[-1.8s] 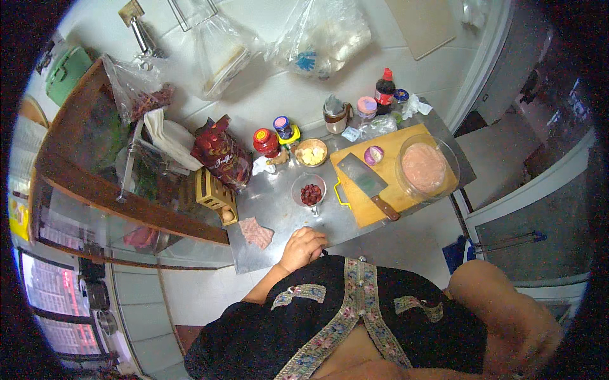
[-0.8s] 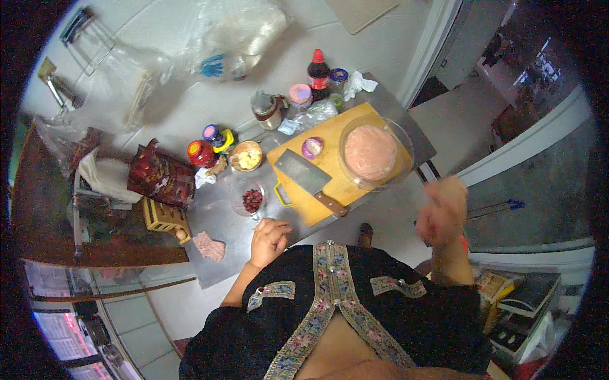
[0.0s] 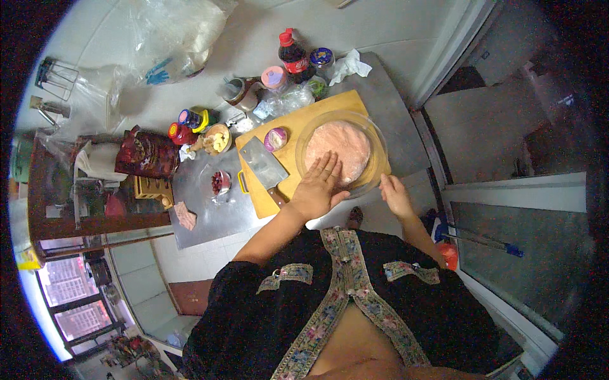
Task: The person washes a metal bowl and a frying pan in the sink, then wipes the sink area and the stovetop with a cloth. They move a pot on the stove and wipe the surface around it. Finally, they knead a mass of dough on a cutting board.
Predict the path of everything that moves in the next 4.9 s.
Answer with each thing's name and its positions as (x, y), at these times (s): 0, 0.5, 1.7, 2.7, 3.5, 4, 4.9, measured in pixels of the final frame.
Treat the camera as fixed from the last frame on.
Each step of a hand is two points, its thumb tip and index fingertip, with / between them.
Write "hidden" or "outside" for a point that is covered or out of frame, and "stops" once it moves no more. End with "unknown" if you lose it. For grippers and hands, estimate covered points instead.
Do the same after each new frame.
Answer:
pink dough mass: (339, 151) (337, 152) (338, 152) (344, 130) (339, 184) (348, 187) (338, 172)
left hand: (347, 195)/(339, 160) (354, 202)/(350, 171) (334, 182)/(314, 157) (332, 127)/(337, 116) (365, 249)/(374, 234) (364, 248)/(371, 236) (338, 246)/(342, 238)
right hand: (383, 176)/(382, 187) (374, 176)/(375, 181) (379, 157)/(390, 151) (372, 330)/(369, 331) outside outside outside

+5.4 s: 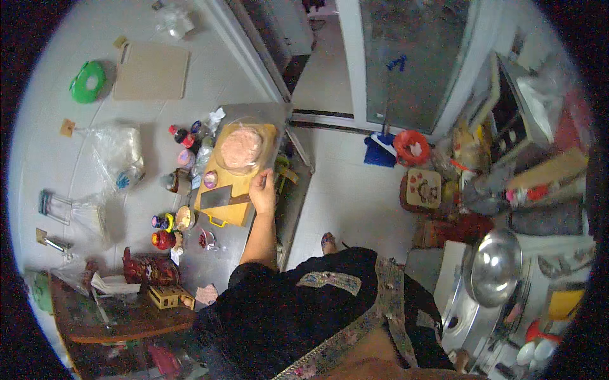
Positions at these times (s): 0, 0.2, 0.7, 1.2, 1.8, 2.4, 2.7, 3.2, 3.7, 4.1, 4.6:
left hand: (269, 173)/(269, 173) (251, 168)/(250, 168) (244, 159)/(235, 151) (247, 165)/(237, 154) (240, 162)/(227, 159) (244, 154)/(229, 155) (248, 152)/(232, 160) (236, 151)/(226, 151) (235, 153)/(231, 158) (251, 147)/(237, 151) (232, 126)/(222, 138)
right hand: (453, 313)/(458, 311) (440, 303)/(444, 301) (361, 173)/(358, 166) (257, 149)/(248, 143) (255, 154)/(240, 155) (241, 148)/(228, 151) (246, 152)/(232, 155) (254, 147)/(239, 148) (265, 147)/(250, 150) (242, 148)/(230, 148) (218, 125)/(217, 143)

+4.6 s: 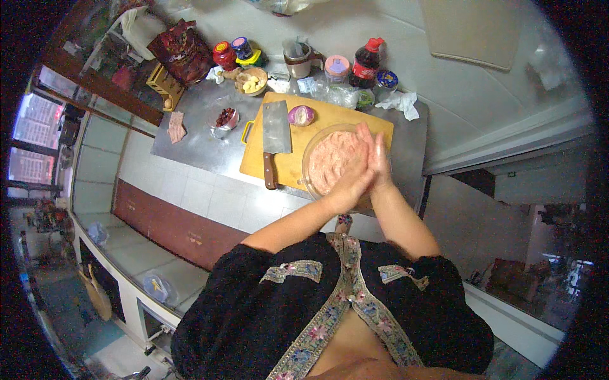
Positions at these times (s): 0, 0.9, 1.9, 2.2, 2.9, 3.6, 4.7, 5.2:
pink dough mass: (337, 161) (343, 164) (347, 165) (343, 165) (339, 165) (337, 166) (324, 188) (324, 188)
left hand: (370, 168)/(361, 141) (350, 216)/(343, 180) (344, 184)/(341, 160) (336, 202)/(333, 179) (336, 209)/(332, 185) (337, 210)/(332, 186) (291, 182)/(288, 179) (176, 261)/(178, 251)
right hand: (380, 137)/(359, 127) (345, 171)/(340, 149) (353, 209)/(356, 182) (354, 179)/(352, 159) (340, 159)/(338, 151) (337, 150)/(339, 147) (309, 177)/(298, 179) (226, 199)/(221, 193)

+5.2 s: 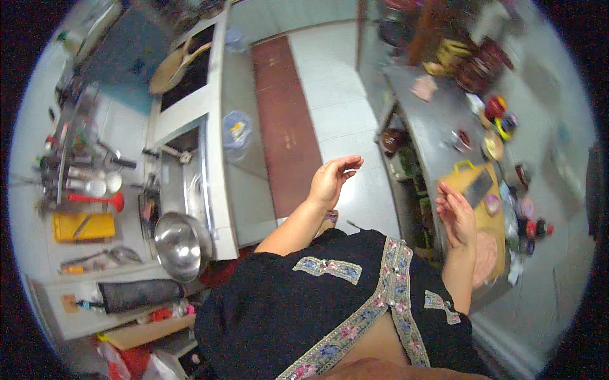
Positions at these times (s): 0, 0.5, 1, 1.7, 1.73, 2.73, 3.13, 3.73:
pink dough mass: (483, 256) (483, 256) (483, 256) (483, 256) (483, 256) (483, 256) (483, 256) (456, 269)
left hand: (343, 160)/(356, 158) (167, 161)/(163, 166) (175, 160)/(167, 162) (166, 164)/(166, 170) (165, 165)/(164, 171) (169, 166)/(166, 168) (181, 155)/(179, 151) (348, 158)/(357, 151)
right hand: (449, 196)/(442, 184) (391, 138)/(386, 132) (379, 142)/(379, 137) (368, 140)/(368, 136) (367, 140)/(367, 136) (368, 144)/(367, 141) (420, 177)/(417, 170) (464, 284)/(474, 277)

